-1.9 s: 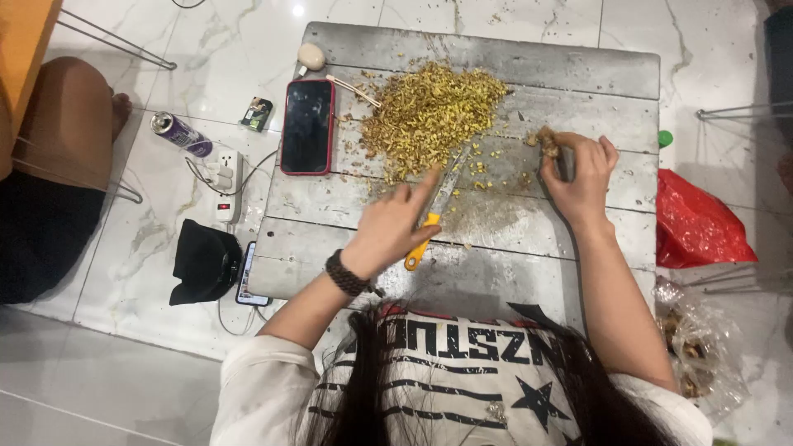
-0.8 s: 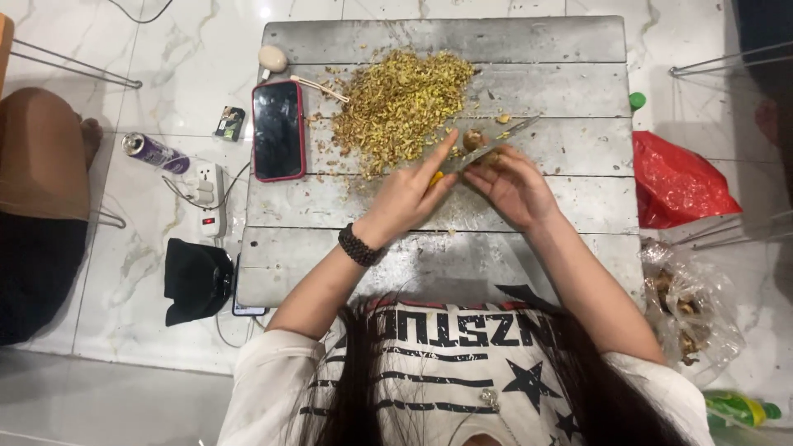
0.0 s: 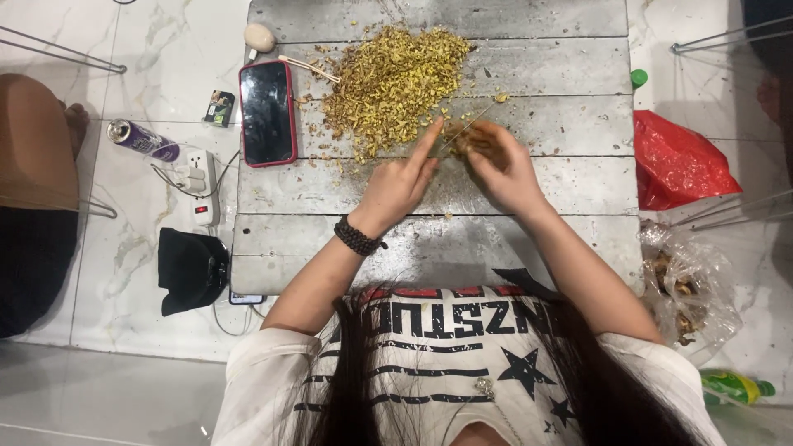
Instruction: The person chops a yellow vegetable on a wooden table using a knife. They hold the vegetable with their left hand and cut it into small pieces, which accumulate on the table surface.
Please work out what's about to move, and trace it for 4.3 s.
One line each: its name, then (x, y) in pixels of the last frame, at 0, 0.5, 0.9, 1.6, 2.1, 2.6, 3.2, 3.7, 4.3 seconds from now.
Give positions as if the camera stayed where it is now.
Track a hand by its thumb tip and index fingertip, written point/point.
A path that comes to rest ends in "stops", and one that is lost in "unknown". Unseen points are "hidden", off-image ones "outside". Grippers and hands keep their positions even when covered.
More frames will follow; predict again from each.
yellow-handled knife: (451, 139) (456, 145) (455, 153) (444, 167) (441, 160) (444, 164) (438, 166) (436, 178) (435, 167)
left hand: (434, 161)/(438, 118) (435, 175)/(452, 141) (434, 191)/(456, 152) (413, 204)/(445, 162) (418, 191)/(446, 157) (415, 200)/(446, 159) (408, 204)/(440, 160) (413, 206)/(436, 164) (403, 212)/(433, 168)
right hand: (466, 157)/(474, 123) (477, 152)/(484, 134) (480, 146)/(476, 124) (480, 147)/(467, 134) (485, 149)/(466, 134) (484, 152)/(469, 136) (470, 150)/(474, 140) (399, 110)/(399, 91) (440, 108)/(438, 91)

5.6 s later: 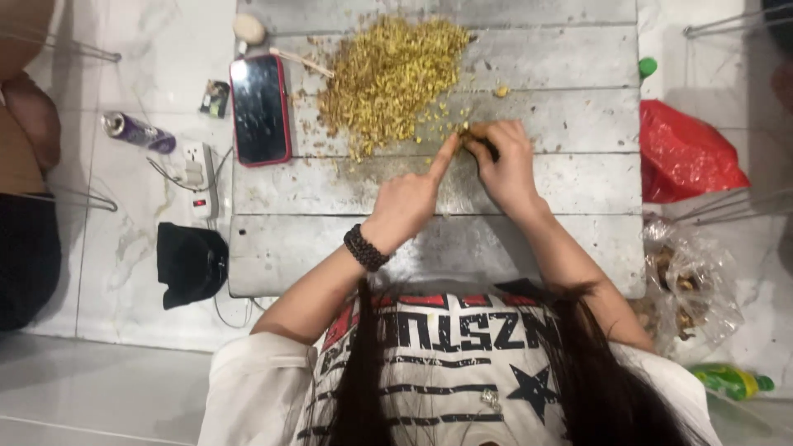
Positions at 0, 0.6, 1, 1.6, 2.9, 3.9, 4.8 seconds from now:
left hand: (426, 184)/(455, 138) (430, 168)/(456, 123) (426, 168)/(459, 125) (428, 179)/(440, 134) (427, 187)/(448, 139) (424, 189)/(446, 135) (430, 191)/(444, 140)
right hand: (466, 146)/(470, 137) (465, 141)/(470, 133) (461, 141)/(467, 132) (462, 139)/(468, 128) (465, 139)/(472, 130) (473, 128)/(475, 115) (463, 138)/(472, 127)

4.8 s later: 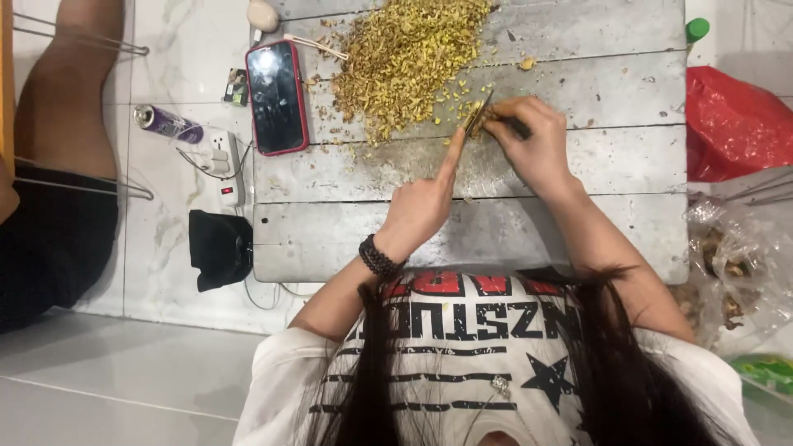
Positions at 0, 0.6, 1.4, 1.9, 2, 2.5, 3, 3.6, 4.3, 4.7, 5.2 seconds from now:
yellow-handled knife: (465, 131) (471, 132) (478, 129) (474, 140) (463, 153) (466, 145) (462, 140) (464, 142) (461, 132) (472, 129) (476, 132)
left hand: (447, 182)/(460, 129) (440, 176)/(471, 125) (449, 175)/(485, 125) (442, 189)/(475, 142) (430, 204)/(462, 157) (437, 198)/(466, 149) (438, 194)/(464, 142) (431, 196)/(464, 144) (439, 180)/(465, 131) (445, 178)/(464, 129) (443, 185)/(476, 130)

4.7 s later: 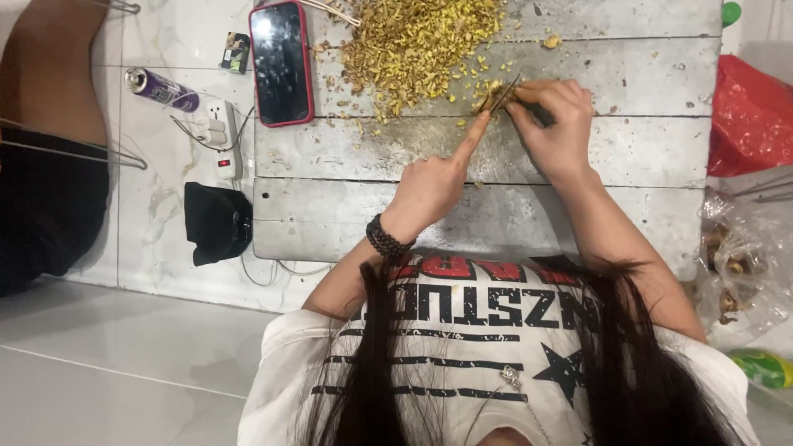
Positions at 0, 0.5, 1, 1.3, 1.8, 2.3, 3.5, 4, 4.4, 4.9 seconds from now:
yellow-handled knife: (487, 114) (492, 118) (495, 124) (498, 118) (487, 112) (484, 123) (467, 106) (469, 147) stops
left hand: (456, 164)/(479, 114) (454, 172)/(493, 115) (455, 179)/(495, 124) (466, 168)/(499, 115) (470, 161)/(487, 109) (477, 160)/(482, 113) (456, 147)/(462, 93) (459, 181)/(467, 136) (460, 175)/(465, 130) (464, 178)/(471, 135)

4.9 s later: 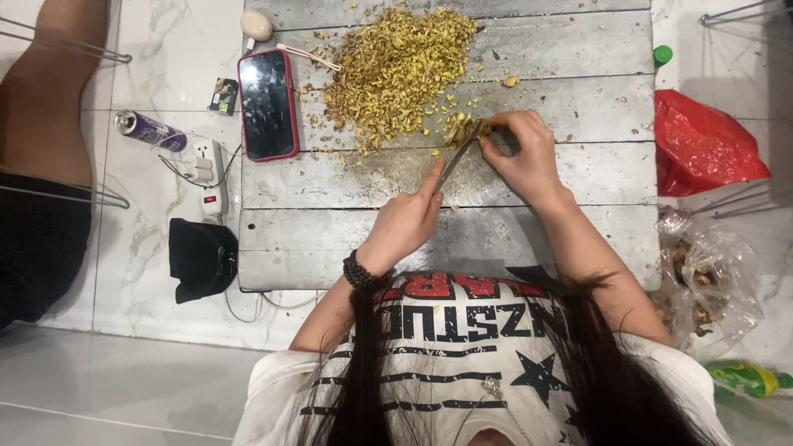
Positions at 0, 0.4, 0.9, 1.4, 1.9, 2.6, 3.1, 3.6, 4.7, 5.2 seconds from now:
yellow-handled knife: (446, 170) (450, 166) (452, 166) (432, 116) (487, 100) (472, 136) (479, 132) (475, 139) (482, 136) (468, 157)
left hand: (441, 199)/(445, 160) (442, 195)/(445, 154) (430, 202)/(453, 157) (429, 140)/(431, 89) (463, 113)/(484, 83) (455, 177)/(475, 133) (453, 173)/(477, 127) (451, 187)/(477, 136) (452, 178)/(486, 129) (441, 206)/(467, 157)

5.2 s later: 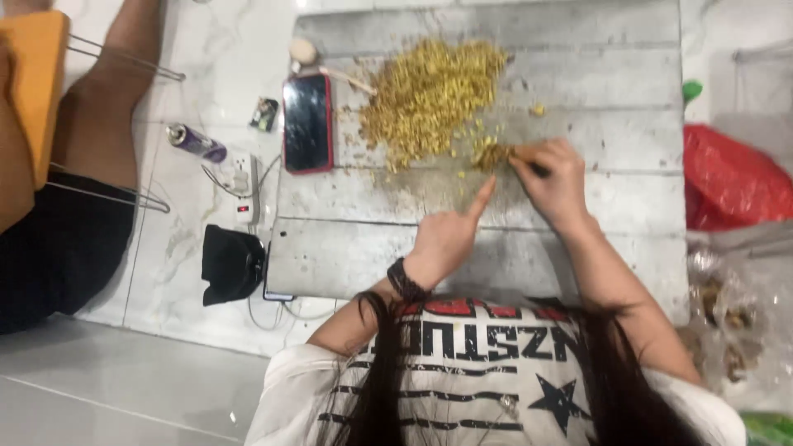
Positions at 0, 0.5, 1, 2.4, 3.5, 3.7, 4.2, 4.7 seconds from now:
yellow-handled knife: (492, 178) (495, 170) (465, 200) (520, 153) (476, 136) (473, 128) (472, 136) (334, 98)
piece of ginger root: (502, 154) (498, 152) (495, 152) (519, 143) (488, 164) (486, 169) (510, 160) (509, 163)
left hand: (463, 224)/(490, 179) (471, 202)/(496, 160) (443, 233)/(462, 191) (497, 174)/(513, 131) (484, 175)/(483, 156) (479, 176)/(481, 163) (471, 170)/(470, 162) (350, 127)/(360, 86)
right hand: (511, 161)/(516, 157) (508, 164)/(512, 157) (507, 161)/(508, 154) (517, 158)/(527, 139) (491, 176)/(506, 133) (486, 181)/(500, 138) (518, 168)/(514, 149) (522, 169)/(516, 154)

